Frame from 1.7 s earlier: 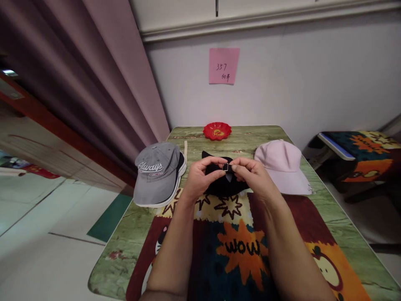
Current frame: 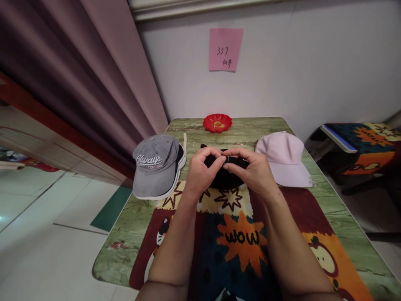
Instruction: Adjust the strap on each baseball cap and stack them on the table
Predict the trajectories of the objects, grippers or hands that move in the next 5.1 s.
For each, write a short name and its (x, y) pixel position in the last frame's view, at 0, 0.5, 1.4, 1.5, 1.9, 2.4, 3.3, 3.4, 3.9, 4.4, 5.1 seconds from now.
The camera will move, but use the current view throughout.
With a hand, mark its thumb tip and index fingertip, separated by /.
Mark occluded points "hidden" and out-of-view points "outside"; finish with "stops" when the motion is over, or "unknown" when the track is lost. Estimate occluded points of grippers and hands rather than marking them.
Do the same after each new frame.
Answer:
black baseball cap: (224, 173) (223, 171) (230, 174) (230, 174) (231, 173) (231, 172) (230, 174) (230, 175) (232, 176) (228, 173) (226, 173)
left hand: (224, 157)/(220, 161) (217, 157)/(212, 163) (232, 169)/(231, 156) (233, 169)/(230, 158) (237, 169)/(229, 162) (235, 165)/(231, 156) (234, 168)/(233, 159) (235, 169)/(234, 161) (235, 171)/(235, 164) (228, 160)/(226, 155) (226, 159)/(221, 165)
right hand: (223, 164)/(223, 155) (228, 165)/(223, 155) (232, 155)/(233, 157) (235, 152)/(235, 158) (237, 151)/(238, 159) (239, 155)/(240, 161) (237, 161)/(241, 167) (237, 162)/(242, 169) (232, 164)/(237, 166) (227, 165)/(227, 155) (226, 165)/(228, 157)

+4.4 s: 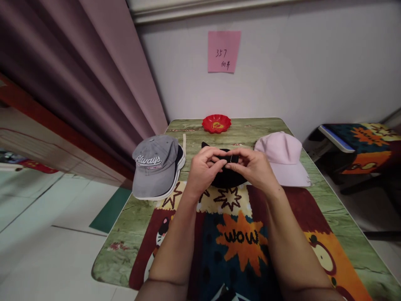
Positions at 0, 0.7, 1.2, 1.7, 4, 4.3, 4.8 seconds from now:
black baseball cap: (227, 173) (225, 173) (224, 172) (223, 169) (224, 151) (275, 122) (284, 153)
left hand: (227, 160)/(225, 155) (225, 159)/(220, 165) (217, 157)/(217, 149) (219, 161)/(216, 162) unknown
right hand: (226, 165)/(226, 156) (225, 165)/(227, 157) (225, 162)/(223, 155) (233, 159)/(234, 166) (251, 166)/(251, 162) (295, 150)/(298, 144) (311, 166)/(312, 164)

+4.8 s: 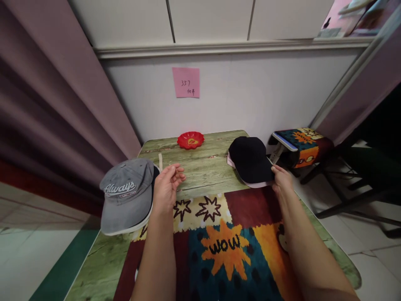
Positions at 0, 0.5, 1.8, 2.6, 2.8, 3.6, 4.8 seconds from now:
gray "Always" baseball cap: (127, 194) (127, 194) (125, 181) (208, 164) (199, 159) (208, 180) (201, 186)
left hand: (177, 166)/(179, 166) (157, 167)/(159, 165) (109, 181)/(107, 181) (192, 173)/(191, 171) unknown
right hand: (271, 168)/(272, 165) (246, 176)/(267, 165) (198, 168)/(200, 164) (224, 152)/(220, 147) (218, 155)/(216, 154) (211, 166)/(214, 168) (210, 160)/(210, 161)

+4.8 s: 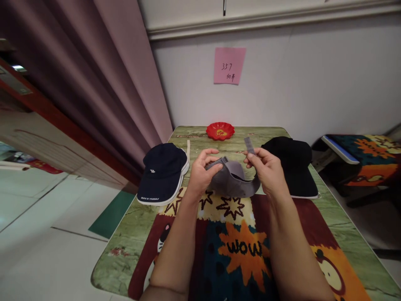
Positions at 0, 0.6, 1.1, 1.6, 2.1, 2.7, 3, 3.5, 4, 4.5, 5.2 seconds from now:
left hand: (223, 165)/(219, 156) (227, 166)/(229, 160) (229, 164)/(230, 159) (229, 162)/(226, 155) (231, 165)/(228, 158) (228, 167)/(229, 161) (227, 168)/(223, 160) (220, 160)/(218, 166) (222, 169)/(217, 170) (235, 170)/(226, 164) (233, 167)/(228, 160)
right hand: (246, 153)/(244, 155) (233, 159)/(235, 167) (233, 156)/(233, 164) (235, 155)/(237, 167) (233, 159)/(239, 172) (229, 166)/(228, 161) (227, 168)/(226, 159) (226, 169)/(226, 163) (232, 168)/(224, 164) (233, 160)/(234, 160) (237, 158)/(238, 162)

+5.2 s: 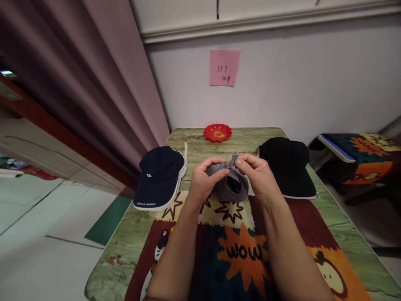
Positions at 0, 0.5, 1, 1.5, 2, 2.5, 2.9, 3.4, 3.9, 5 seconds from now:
left hand: (230, 170)/(225, 163) (229, 171)/(226, 165) (230, 171)/(228, 166) (234, 174)/(232, 166) (233, 177)/(233, 170) (233, 176)/(227, 165) (231, 172)/(225, 172) (222, 167)/(220, 172) (225, 165)/(221, 174) (215, 171)/(215, 169)
right hand: (234, 161)/(235, 165) (236, 158)/(234, 162) (232, 163)/(234, 169) (234, 168)/(236, 172) (233, 174)/(236, 178) (228, 172)/(234, 170) (227, 169)/(231, 168) (225, 173)/(225, 167) (223, 173)/(223, 166) (235, 163)/(232, 163)

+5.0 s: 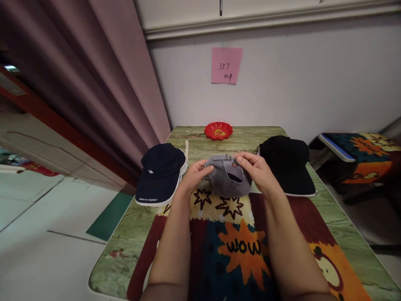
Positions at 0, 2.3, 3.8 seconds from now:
gray "Always" baseball cap: (229, 176) (291, 149) (279, 162)
left hand: (216, 167)/(216, 166) (221, 167)/(219, 173) (159, 155)/(153, 154)
right hand: (236, 160)/(233, 160) (314, 149)/(317, 148) (274, 172)/(309, 159)

